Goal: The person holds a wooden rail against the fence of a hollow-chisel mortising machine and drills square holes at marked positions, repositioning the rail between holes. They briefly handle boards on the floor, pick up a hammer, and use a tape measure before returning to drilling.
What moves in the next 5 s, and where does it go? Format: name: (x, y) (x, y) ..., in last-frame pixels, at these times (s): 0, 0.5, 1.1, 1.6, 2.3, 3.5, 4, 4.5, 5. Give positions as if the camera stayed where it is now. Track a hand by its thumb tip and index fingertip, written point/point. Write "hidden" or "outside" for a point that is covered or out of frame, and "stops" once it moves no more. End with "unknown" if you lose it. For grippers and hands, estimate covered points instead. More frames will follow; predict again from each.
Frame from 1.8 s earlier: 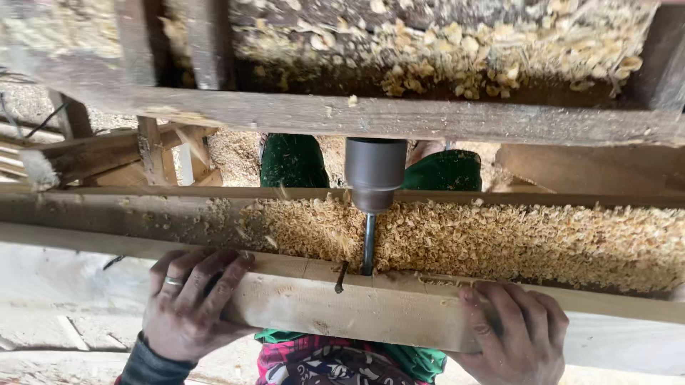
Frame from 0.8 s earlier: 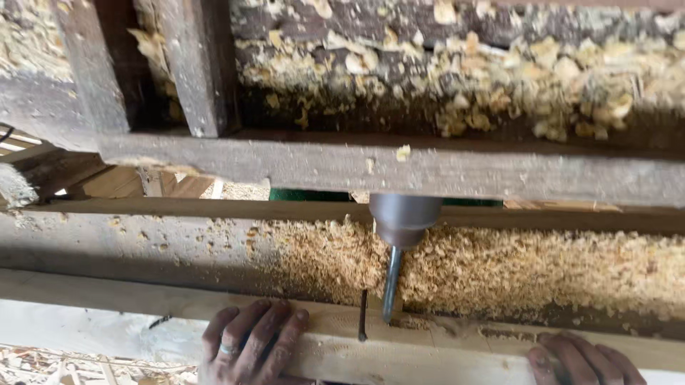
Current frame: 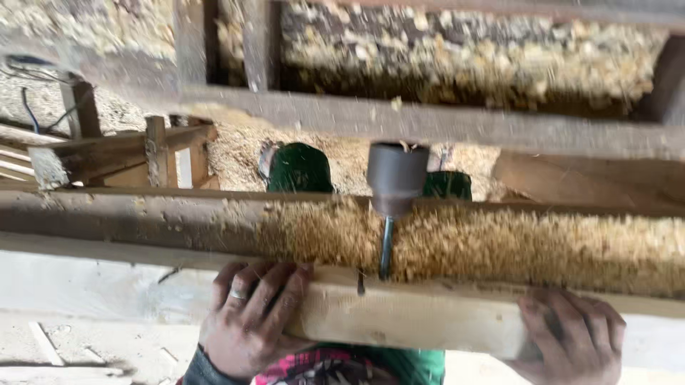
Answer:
pale wooden rail with mortises: (353, 308) (351, 311) (346, 337) (349, 312) (348, 314) (356, 308) (347, 318) (354, 306) (347, 303)
left hand: (318, 344)/(299, 271) (308, 333)/(296, 265) (331, 352)/(307, 290) (327, 339)/(304, 270) (322, 342)/(303, 271) (333, 339)/(314, 269) (332, 337)/(319, 267) (312, 337)/(294, 258) (276, 327)/(259, 252)
right hand: (500, 343)/(528, 304) (510, 327)/(515, 314) (531, 344)/(527, 326) (509, 357)/(532, 315) (498, 346)/(516, 319) (514, 340)/(541, 303) (503, 347)/(526, 325) (465, 353)/(513, 305) (437, 343)/(471, 295)

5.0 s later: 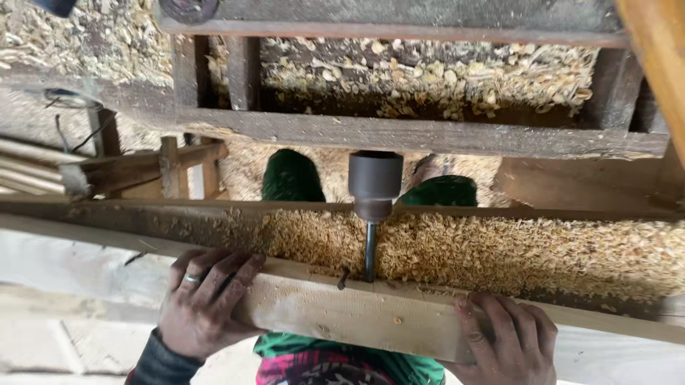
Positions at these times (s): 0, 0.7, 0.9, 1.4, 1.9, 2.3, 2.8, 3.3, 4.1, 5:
pale wooden rail with mortises: (342, 308) (331, 341) (336, 344) (416, 348) (444, 335) (437, 335) (443, 333) (438, 327) (449, 323) (445, 329)
left hand: (275, 331)/(257, 259) (256, 361)/(236, 294) (240, 344)/(207, 299) (177, 333)/(168, 297) (247, 322)/(258, 313) (243, 322)/(251, 317) (245, 314)/(247, 304) (238, 294)/(250, 287) (240, 295)/(247, 286) (237, 288)/(239, 284)
right hand: (434, 349)/(464, 299) (537, 364)/(558, 327) (557, 372)/(599, 335) (505, 358)/(533, 314) (436, 374)/(459, 316) (440, 376)/(457, 315) (437, 376)/(457, 315) (439, 352)/(463, 310) (433, 365)/(464, 308) (435, 351)/(463, 310)

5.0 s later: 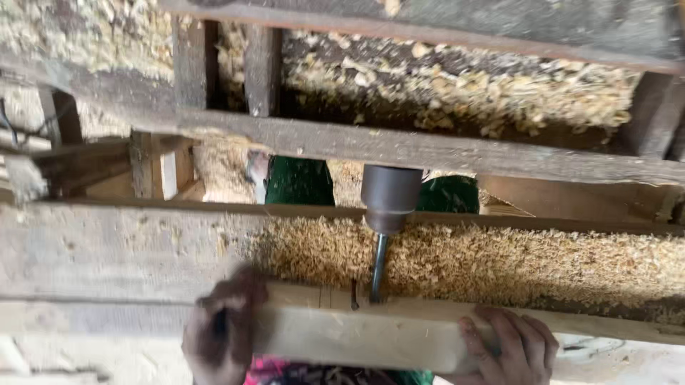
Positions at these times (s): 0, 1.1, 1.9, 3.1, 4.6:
pale wooden rail with mortises: (449, 337) (457, 340) (447, 337) (430, 332) (438, 349)
left hand: (231, 299)/(233, 296) (247, 296)/(258, 294) (237, 305)/(245, 305) (216, 277)/(227, 273) (245, 297)/(259, 294)
right hand: (434, 354)/(463, 315) (438, 354)/(471, 318) (454, 351)/(466, 334) (413, 364)/(441, 310) (435, 368)/(456, 325)

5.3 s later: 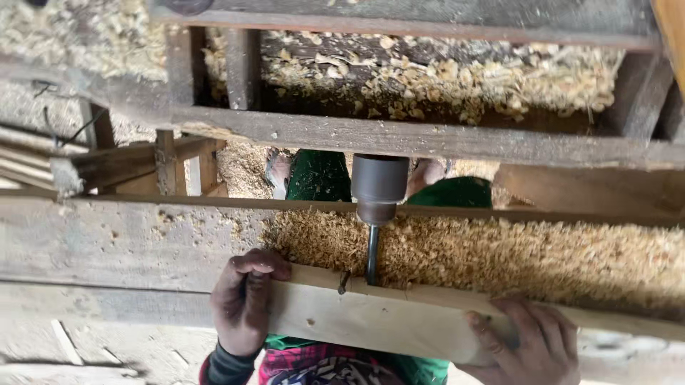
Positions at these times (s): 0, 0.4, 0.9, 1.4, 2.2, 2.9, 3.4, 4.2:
pale wooden rail with mortises: (449, 324) (452, 344) (459, 331) (462, 330) (464, 325) (455, 342) (471, 328) (466, 339)
left hand: (258, 272)/(269, 271) (268, 309)/(276, 308) (274, 287)/(282, 282) (261, 293)/(276, 285) (271, 278)/(282, 276) (277, 308)/(286, 305) (277, 283)/(288, 284) (271, 284)/(281, 286)
right hand: (448, 360)/(473, 313) outside/(482, 336) (463, 373)/(483, 321) (457, 359)/(476, 323) (466, 353)/(488, 312) (500, 365)/(495, 337) (469, 366)/(491, 311) (478, 348)/(489, 322)

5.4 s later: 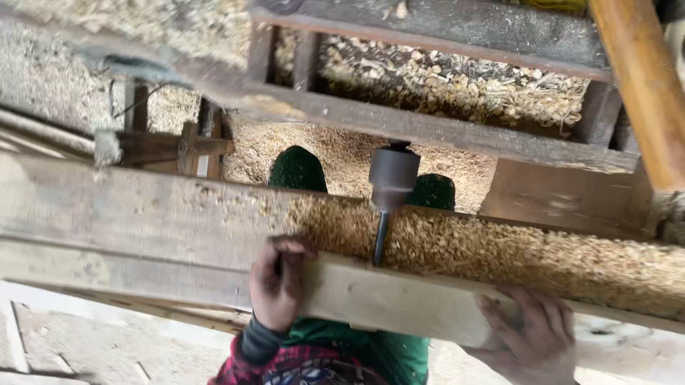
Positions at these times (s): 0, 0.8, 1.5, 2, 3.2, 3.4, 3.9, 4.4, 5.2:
pale wooden rail with mortises: (471, 315) (568, 295) (601, 327) (614, 337) (560, 327) (503, 301) (372, 250) (285, 209) (285, 209)
claw hammer with wooden handle: (637, 75) outside (583, 317) (583, 358) (591, 50) stops
left hand: (289, 256)/(297, 254) (355, 238)/(360, 215) (343, 261)/(375, 236) (343, 271)/(370, 242) (306, 326)/(315, 265) (236, 324)/(238, 260) (67, 254)/(32, 239) (159, 238)/(126, 226) (169, 245)/(147, 239)
right hand: (462, 348)/(480, 301) (597, 96)/(650, 63) outside/(509, 365) outside (657, 369)/outside (672, 359)/outside (555, 304)/(634, 280) unknown

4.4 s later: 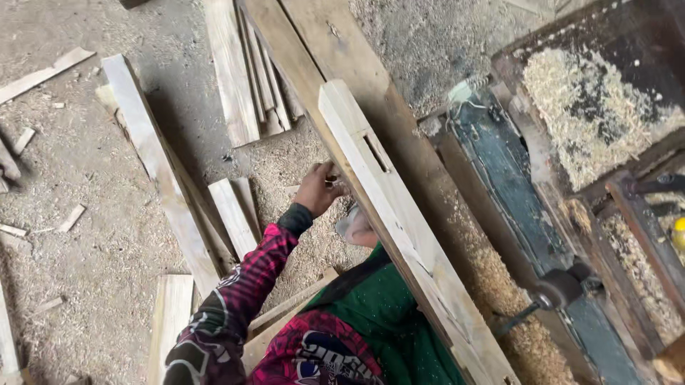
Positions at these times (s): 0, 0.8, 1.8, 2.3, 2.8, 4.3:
pale wooden rail with mortises: (412, 230) (412, 230) (412, 230) (412, 230) (412, 230) (340, 355)
claw hammer with wooden handle: (674, 358) (674, 358) (657, 199) (459, 174) outside hidden
left hand: (345, 184)/(332, 156) (336, 191)/(329, 174) (345, 50)/(347, 27) (348, 51)/(349, 29) (328, 79)/(330, 68) (405, 302)/(409, 295)

